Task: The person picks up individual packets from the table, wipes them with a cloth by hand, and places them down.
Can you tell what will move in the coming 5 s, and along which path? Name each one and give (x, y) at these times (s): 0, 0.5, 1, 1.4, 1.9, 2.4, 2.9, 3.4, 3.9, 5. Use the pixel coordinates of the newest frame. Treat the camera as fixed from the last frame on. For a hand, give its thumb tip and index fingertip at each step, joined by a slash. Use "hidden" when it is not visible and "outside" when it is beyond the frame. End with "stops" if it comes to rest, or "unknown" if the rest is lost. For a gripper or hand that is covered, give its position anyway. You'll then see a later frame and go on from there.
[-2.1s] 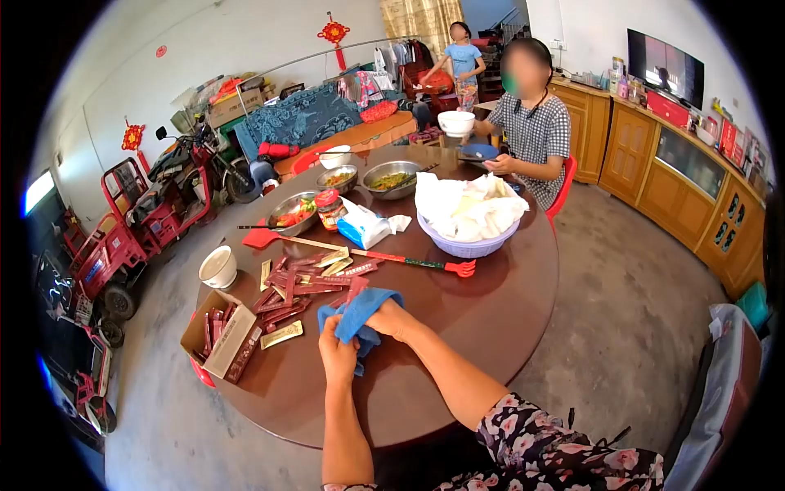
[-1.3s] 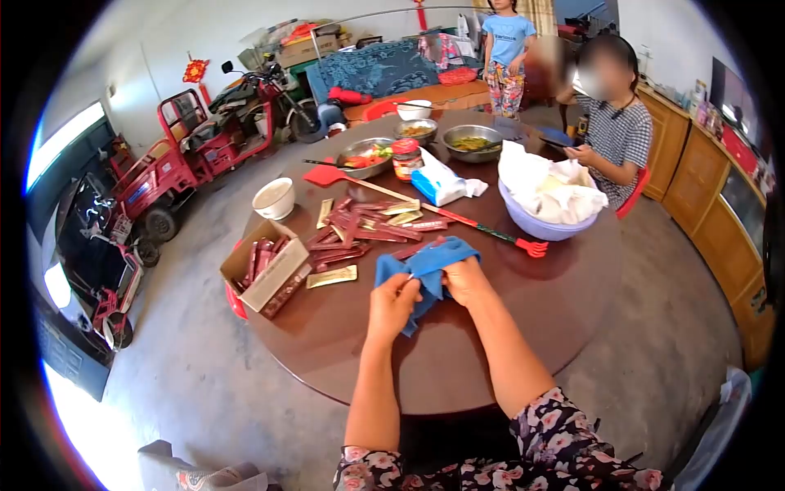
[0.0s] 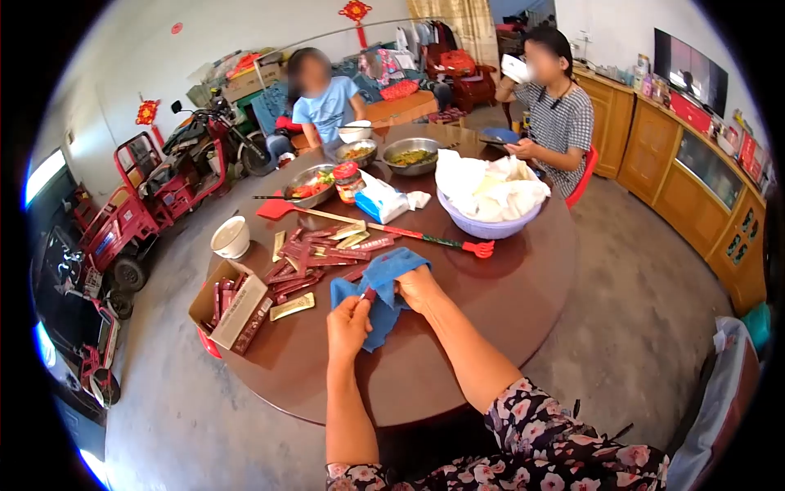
blue cloth: (381, 290) (379, 288) (370, 300) (369, 312) (364, 324) (362, 327) (353, 327) (393, 298) (399, 293) (384, 304)
dark red stick packet: (368, 297) (364, 296) (351, 292) (340, 289) (323, 306) (296, 297) hidden hidden hidden hidden
left hand: (366, 301)/(371, 309) (366, 299)/(372, 308) (336, 294)/(348, 299) (336, 295)/(346, 302) (302, 300)/(314, 299) (307, 296)/(323, 291) (227, 297)/(218, 286) (321, 285)/(321, 280) (345, 296)/(345, 295) (363, 301)/(372, 303)
right hand: (381, 266)/(388, 270) (376, 267)/(383, 271) (364, 284)/(369, 280) (351, 309)/(351, 309) (347, 320)/(348, 321) (353, 312)/(349, 315) (372, 289)/(351, 284) (393, 276)/(382, 273) (403, 252)/(390, 261) (365, 284)/(363, 282)

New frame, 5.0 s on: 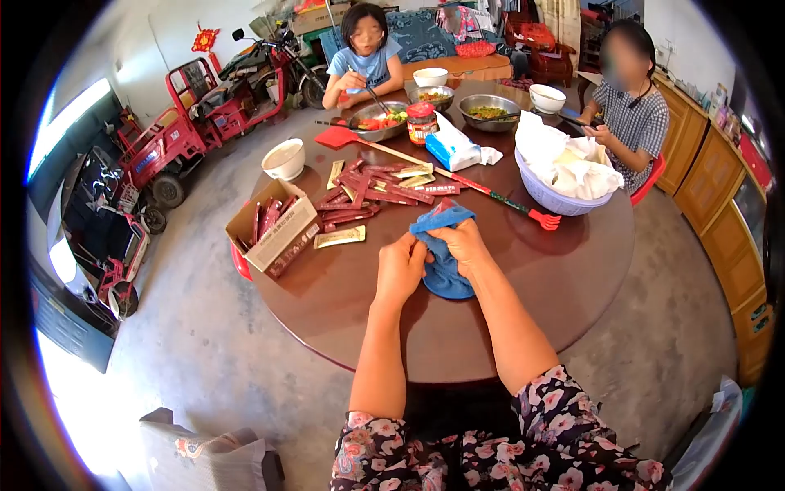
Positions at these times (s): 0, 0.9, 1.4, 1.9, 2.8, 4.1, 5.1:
blue cloth: (443, 252) (453, 248) (437, 257) (446, 251) (448, 253) (419, 273) (418, 275)
dark red stick packet: (433, 220) (429, 223) (432, 217) (428, 236) (432, 240) (396, 238) (372, 233)
left hand: (423, 244)/(430, 249) (418, 242)/(425, 249) (420, 245)/(418, 249) (424, 242)/(430, 250) (428, 246)/(433, 256) (386, 231)/(394, 231) (375, 231)/(389, 232)
right hand: (428, 227)/(426, 224) (469, 197)/(458, 202) (419, 232)/(418, 233) (442, 214)/(434, 216) (440, 215)/(437, 217) (403, 252)/(398, 252) (402, 257)/(404, 258)

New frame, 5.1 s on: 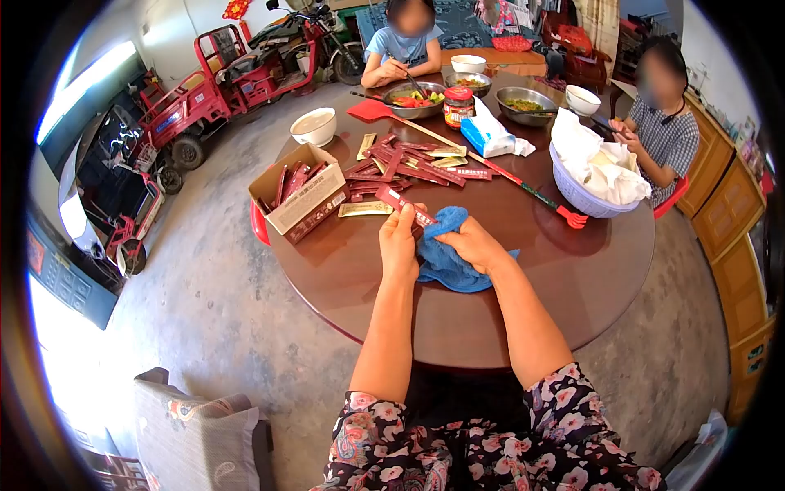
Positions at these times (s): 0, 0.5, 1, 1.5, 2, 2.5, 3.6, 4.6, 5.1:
blue cloth: (446, 254) (447, 252) (449, 249) (449, 249) (448, 248) (449, 246) (488, 226) (477, 227) (472, 231)
dark red stick packet: (404, 206) (403, 204) (381, 190) (301, 172) hidden hidden hidden hidden hidden
dark red stick packet: (446, 177) (446, 177) (446, 177) (446, 177) (446, 177) (446, 177) hidden (440, 181) (450, 197)
left hand: (408, 204)/(422, 208) (413, 207)/(424, 210) (389, 200)/(395, 190) (291, 178)/(282, 173) (314, 191)/(301, 181) (316, 176)/(304, 176) (488, 210)/(489, 212) (439, 201)/(447, 203) (448, 216)/(456, 219)
right hand: (432, 234)/(433, 235) (433, 234)/(434, 232) (441, 221)/(438, 220) (443, 222)/(436, 218) (440, 218)/(438, 218) (444, 213)/(440, 211) (470, 200)/(464, 200) (491, 190)/(484, 189) (462, 208)/(461, 208)

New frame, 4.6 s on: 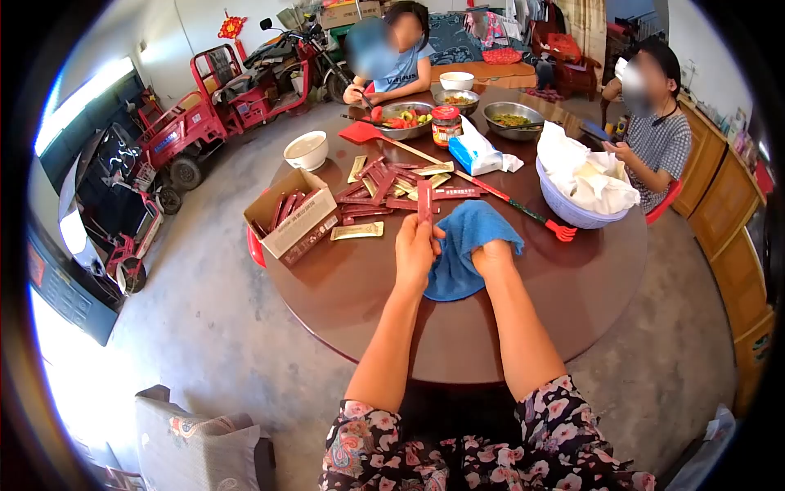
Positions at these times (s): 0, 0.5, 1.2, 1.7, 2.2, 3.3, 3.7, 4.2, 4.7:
dark red stick packet: (424, 204) (434, 220) (459, 216) (449, 236) (450, 237) (448, 235) (459, 212) (451, 215) (452, 235)
left hand: (425, 223)/(433, 224) (434, 237)/(441, 240) (446, 244)/(451, 250) (445, 247)/(447, 254) (443, 242)/(448, 249) (445, 248)/(451, 258) (439, 248)/(442, 255) (436, 243)/(442, 253) (445, 253)/(449, 264)
right hand: (476, 209)/(470, 209) (447, 229)/(446, 229) (442, 232)/(445, 233) (466, 211)/(471, 216) (471, 206)/(475, 209) (452, 222)/(458, 229) (442, 228)/(450, 232) (449, 223)/(456, 225) (469, 211)/(472, 218)

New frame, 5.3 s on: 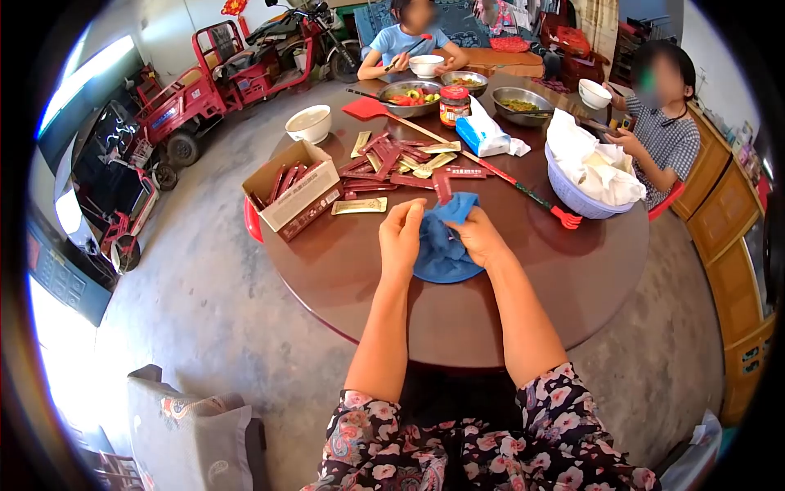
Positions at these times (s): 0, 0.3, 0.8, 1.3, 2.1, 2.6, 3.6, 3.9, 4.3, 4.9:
blue cloth: (443, 241) (435, 251) (439, 253) (441, 253) (431, 256) (449, 244) (457, 239) (448, 241) stops
dark red stick packet: (443, 190) (413, 203) (403, 197) (408, 195) (334, 159) hidden hidden hidden hidden hidden
dark red stick packet: (412, 182) (412, 182) (412, 182) (412, 182) (412, 182) (412, 182) (429, 188) (415, 188) (420, 186) (445, 190)
left hand: (418, 203)/(427, 210) (416, 206)/(424, 210) (412, 203)/(420, 208) (422, 207)/(428, 208) (329, 176)/(330, 159) (356, 179)/(356, 173) (425, 205)/(437, 209) (410, 204)/(425, 209) (413, 203)/(424, 208) (432, 213)/(443, 217)
right hand: (441, 213)/(437, 214) (426, 227)/(419, 230) (429, 225)/(423, 229) (430, 221)/(423, 222) (436, 218)/(432, 214) (491, 197)/(472, 197) (468, 198)/(459, 194) (451, 225)/(446, 211) (450, 210)/(446, 213) (445, 211)/(448, 209)

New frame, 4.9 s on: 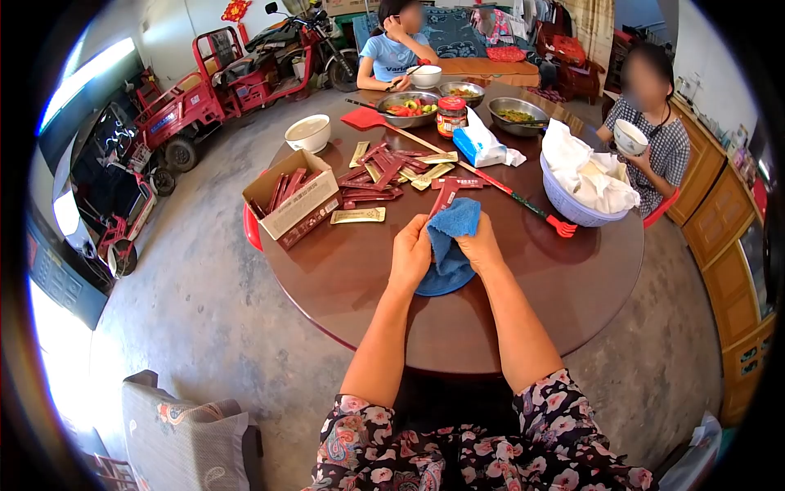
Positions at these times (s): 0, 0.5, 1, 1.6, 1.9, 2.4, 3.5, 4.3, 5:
dark red stick packet: (443, 200) (465, 204) (447, 225) (447, 214) (450, 216) (447, 227) (463, 201) (461, 200) (453, 227)
left hand: (430, 223)/(441, 226) (442, 228)/(448, 232) (444, 232)/(446, 239) (435, 228)/(442, 237) (441, 231)/(447, 242) (445, 235)/(447, 248) (444, 241)/(448, 247) (443, 235)/(448, 245) (448, 244)/(448, 255)
right hand: (443, 221)/(446, 219) (454, 207)/(456, 213) (466, 200)/(464, 211) (472, 199)/(470, 202) (471, 202)/(468, 206) (466, 208)/(461, 209) (443, 225)/(451, 223) (445, 217)/(447, 223) (474, 201)/(476, 199)

